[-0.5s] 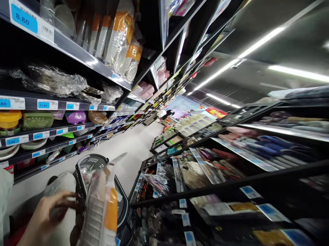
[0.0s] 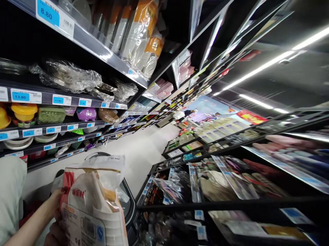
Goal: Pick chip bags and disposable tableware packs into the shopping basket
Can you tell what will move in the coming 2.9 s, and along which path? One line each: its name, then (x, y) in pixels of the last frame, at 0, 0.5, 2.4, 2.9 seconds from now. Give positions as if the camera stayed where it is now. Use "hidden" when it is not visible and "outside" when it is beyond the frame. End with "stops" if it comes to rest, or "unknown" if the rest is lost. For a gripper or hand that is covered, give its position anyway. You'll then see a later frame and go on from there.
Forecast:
orange-banded disposable tableware pack: (90, 204) (74, 202) (80, 195) (66, 203)

